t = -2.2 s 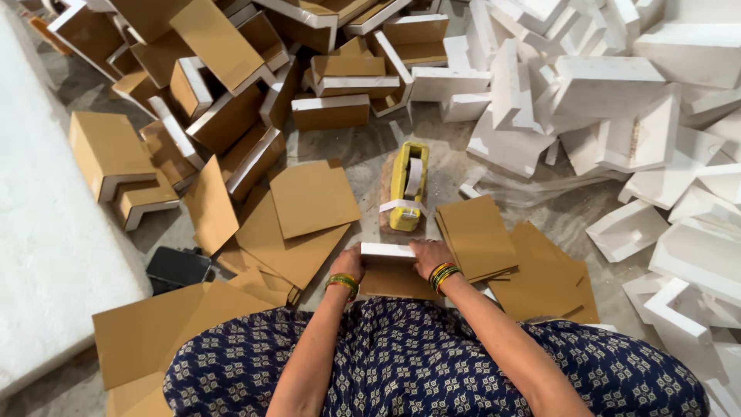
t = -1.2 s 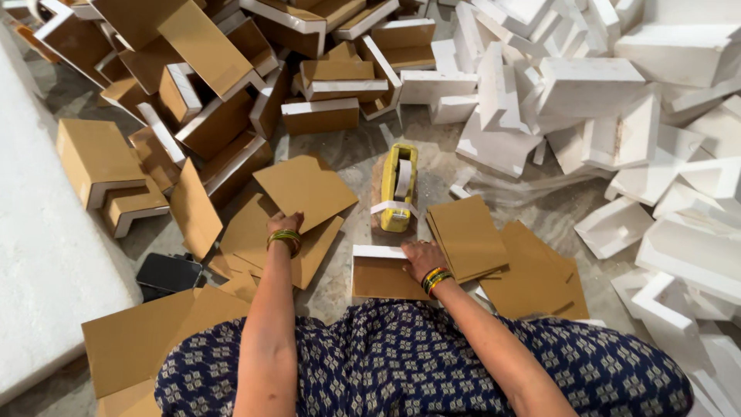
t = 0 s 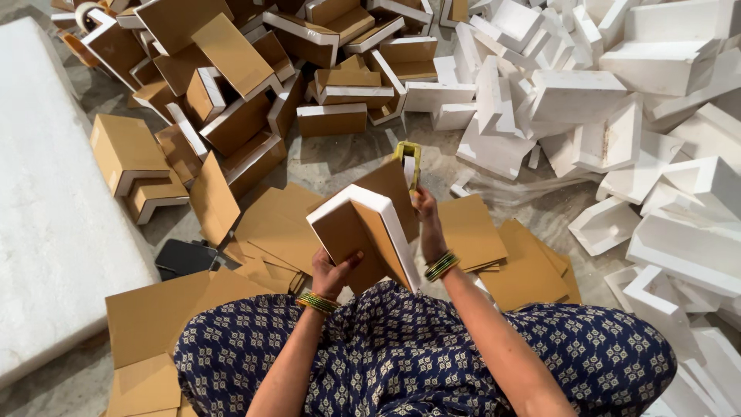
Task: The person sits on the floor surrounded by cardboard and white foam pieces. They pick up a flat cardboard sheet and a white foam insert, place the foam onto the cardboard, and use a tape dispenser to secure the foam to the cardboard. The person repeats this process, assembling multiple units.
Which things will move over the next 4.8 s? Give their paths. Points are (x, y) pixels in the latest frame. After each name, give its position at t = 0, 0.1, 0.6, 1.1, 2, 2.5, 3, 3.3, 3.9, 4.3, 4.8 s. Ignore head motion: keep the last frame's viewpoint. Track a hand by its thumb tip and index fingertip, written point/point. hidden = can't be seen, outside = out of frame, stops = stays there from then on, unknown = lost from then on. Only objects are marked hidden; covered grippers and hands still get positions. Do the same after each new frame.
white L-shaped foam piece lined with cardboard: (364, 235) (362, 241) (369, 252) (382, 259) (378, 257) (373, 259) (370, 256) (369, 263) (369, 262) (367, 266) (382, 263)
large creased brown cardboard sheet: (376, 197) (382, 203) (361, 251) hidden hidden hidden hidden hidden hidden hidden hidden
left hand: (358, 254)/(351, 247) (357, 256)/(352, 248) (374, 264)/(373, 267) (366, 261)/(351, 247) (360, 231)/(354, 231) (397, 251)/(397, 235) (394, 252)/(392, 235) (394, 265)/(389, 236) (399, 262)/(389, 239) (396, 263)/(387, 242) (405, 258)/(399, 240)
right hand: (428, 206)/(414, 194) (441, 204)/(409, 198) (387, 253)/(388, 222) (401, 256)/(386, 237) (419, 232)/(410, 239) (413, 207)/(407, 209) (399, 272)/(400, 266) (394, 276)/(397, 269) (409, 251)/(413, 246) (396, 242)/(400, 244) (426, 255)/(416, 242)

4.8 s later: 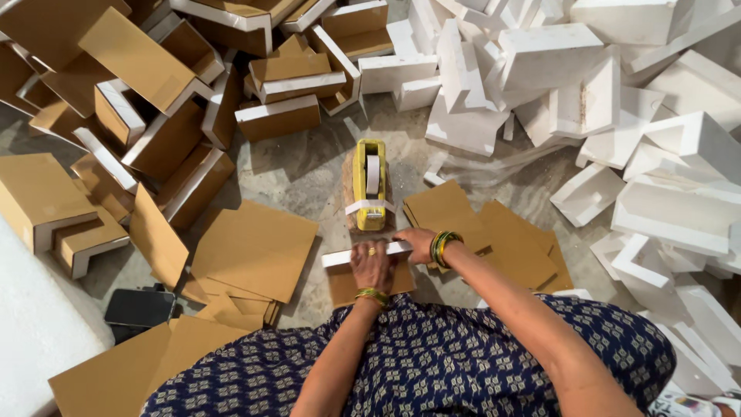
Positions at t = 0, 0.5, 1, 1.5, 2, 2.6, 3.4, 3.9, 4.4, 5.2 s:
white L-shaped foam piece lined with cardboard: (368, 271) (399, 266) (398, 269) (408, 270) (406, 269) (406, 287) (360, 270) (352, 274) stops
left hand: (392, 263)/(382, 245) (374, 256)/(375, 241) (371, 261)/(374, 245) (377, 266)/(377, 246) (378, 266)/(370, 249) (379, 281)/(378, 267) (375, 253)/(360, 210) (372, 262)/(375, 245) (373, 261)/(374, 243) (380, 265)/(368, 246)
right hand: (413, 254)/(401, 242) (427, 255)/(429, 239) (383, 213)/(385, 210) (376, 273)/(377, 272) (383, 235)/(391, 236) (387, 263)/(390, 259) (393, 256)/(395, 226) (379, 198)/(380, 198) (383, 283)/(384, 275) (378, 241)/(381, 240)

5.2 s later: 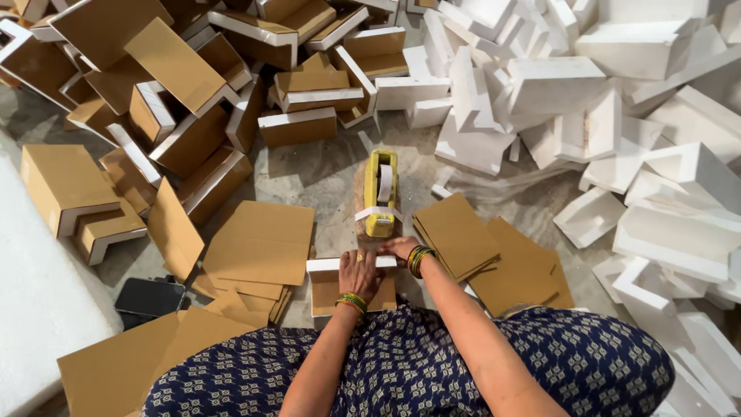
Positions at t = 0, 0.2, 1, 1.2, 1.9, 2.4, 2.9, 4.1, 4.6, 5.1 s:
white L-shaped foam piece lined with cardboard: (352, 283) (354, 280) (391, 278) (392, 273) (403, 275) (409, 278) (408, 275) (403, 285) (401, 284) (408, 284)
left hand: (381, 273)/(371, 254) (381, 270)/(372, 252) (363, 276)/(345, 230) (364, 268)/(359, 233) (371, 268)/(375, 246) (376, 276)/(377, 252) (376, 272)/(373, 253) (374, 280)/(373, 263) stops
right hand: (380, 250)/(382, 250) (391, 263)/(388, 255) (426, 271)/(421, 255) (424, 269)/(420, 252) (387, 232)/(389, 227) (381, 281)/(384, 282) (385, 269)/(393, 265) (379, 235)/(381, 241) (376, 239)/(382, 242) (372, 240)/(378, 239)

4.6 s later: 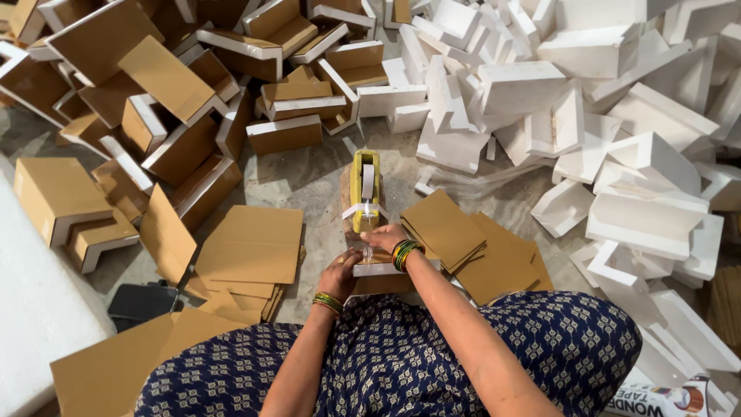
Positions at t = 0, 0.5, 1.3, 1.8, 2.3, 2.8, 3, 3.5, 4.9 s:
white L-shaped foam piece lined with cardboard: (388, 277) (395, 277) (394, 292) (402, 298) (401, 315) (386, 260) (384, 252) (357, 277) (352, 262)
large creased brown cardboard sheet: hidden (403, 257) (395, 277) (402, 286) (403, 308) (386, 252) (385, 245) (346, 257) hidden
left hand: (354, 271)/(362, 257) (358, 275)/(363, 259) (363, 284)/(372, 277) (370, 290)/(377, 282) (370, 294)/(391, 283) (348, 266)/(352, 243) (347, 259)/(345, 236) (326, 290)/(317, 282) (308, 268)/(315, 265)
right hand: (363, 235)/(369, 238) (359, 237)/(366, 236) (379, 249)/(377, 247) (380, 262)/(380, 256) (378, 271)/(378, 272) (403, 268)/(400, 225) (410, 271)/(396, 231) (401, 261)/(380, 240) (397, 254)/(392, 230)

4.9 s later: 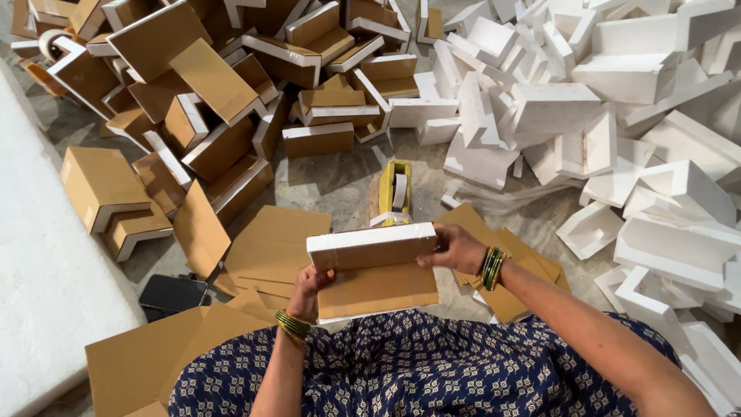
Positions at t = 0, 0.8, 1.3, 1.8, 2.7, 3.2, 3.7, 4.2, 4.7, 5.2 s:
small folded brown cardboard sheet: (469, 229) (469, 229) (469, 229) (469, 229) (444, 237) (436, 239) (433, 231) (433, 231) (436, 223) (424, 231)
white L-shaped foam piece: (685, 189) (685, 189) (685, 189) (685, 189) (685, 189) (685, 189) (685, 189) (685, 189) (625, 204) (551, 192)
left hand: (330, 273)/(337, 270) (322, 278)/(303, 269) (334, 291)/(321, 280) (334, 292)/(322, 281) (348, 283)/(336, 269) (352, 293)/(342, 281) (352, 296)/(343, 283) (348, 289)/(345, 280) (431, 262)/(429, 239) (389, 242)/(384, 226)
right hand: (421, 263)/(415, 240) outside (655, 250)/(668, 246) (641, 275)/(679, 254) (469, 239)/(482, 211) (438, 268)/(466, 238) (572, 222)/(572, 208) (642, 183)/(713, 170) (592, 218)/(624, 187) (552, 218)/(564, 184)

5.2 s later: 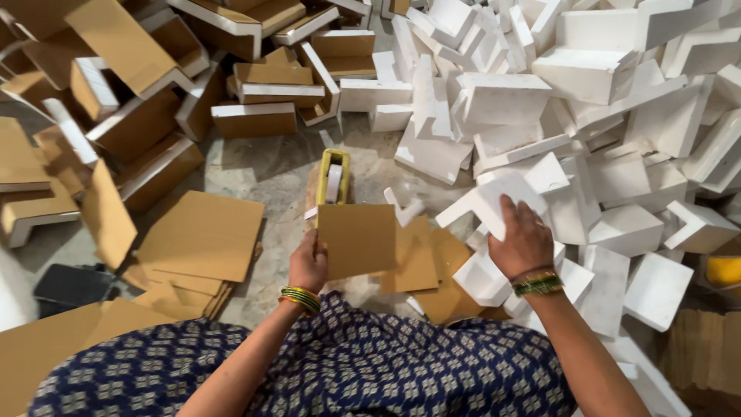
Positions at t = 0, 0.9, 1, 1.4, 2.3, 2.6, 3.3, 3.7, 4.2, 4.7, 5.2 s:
small folded brown cardboard sheet: (357, 240) (308, 260) (279, 249) (203, 240) (284, 330) (324, 278) (326, 270) (329, 269) (325, 276) (319, 294) (315, 302)
white L-shaped foam piece: (492, 205) (407, 214) (404, 225) (307, 281) (332, 256) (328, 253) (322, 247) (323, 247) (319, 252) (317, 272) (314, 278)
large creased brown cardboard sheet: (203, 235) (203, 235) (203, 235) (203, 235) (203, 235) (203, 235) (203, 235) (203, 235) (203, 235) (194, 236) (219, 232)
left hand: (324, 248)/(320, 230) (273, 258)/(271, 250) (236, 243)/(236, 233) (259, 251)/(279, 261) (303, 281)/(313, 274) (294, 295)/(299, 280) (295, 276)/(278, 264) (301, 275)/(281, 255) (298, 278)/(295, 263) (253, 252)/(221, 226) (196, 242)/(177, 232)
right hand: (494, 232)/(508, 195) (439, 229)/(463, 206) (439, 232)/(456, 217) (353, 253)/(367, 240) (336, 280)/(341, 280) (368, 268)/(370, 261) (367, 242)/(368, 225) (373, 241)/(371, 228) (369, 246)/(361, 222) (353, 263)/(341, 256) (348, 271)/(336, 263)

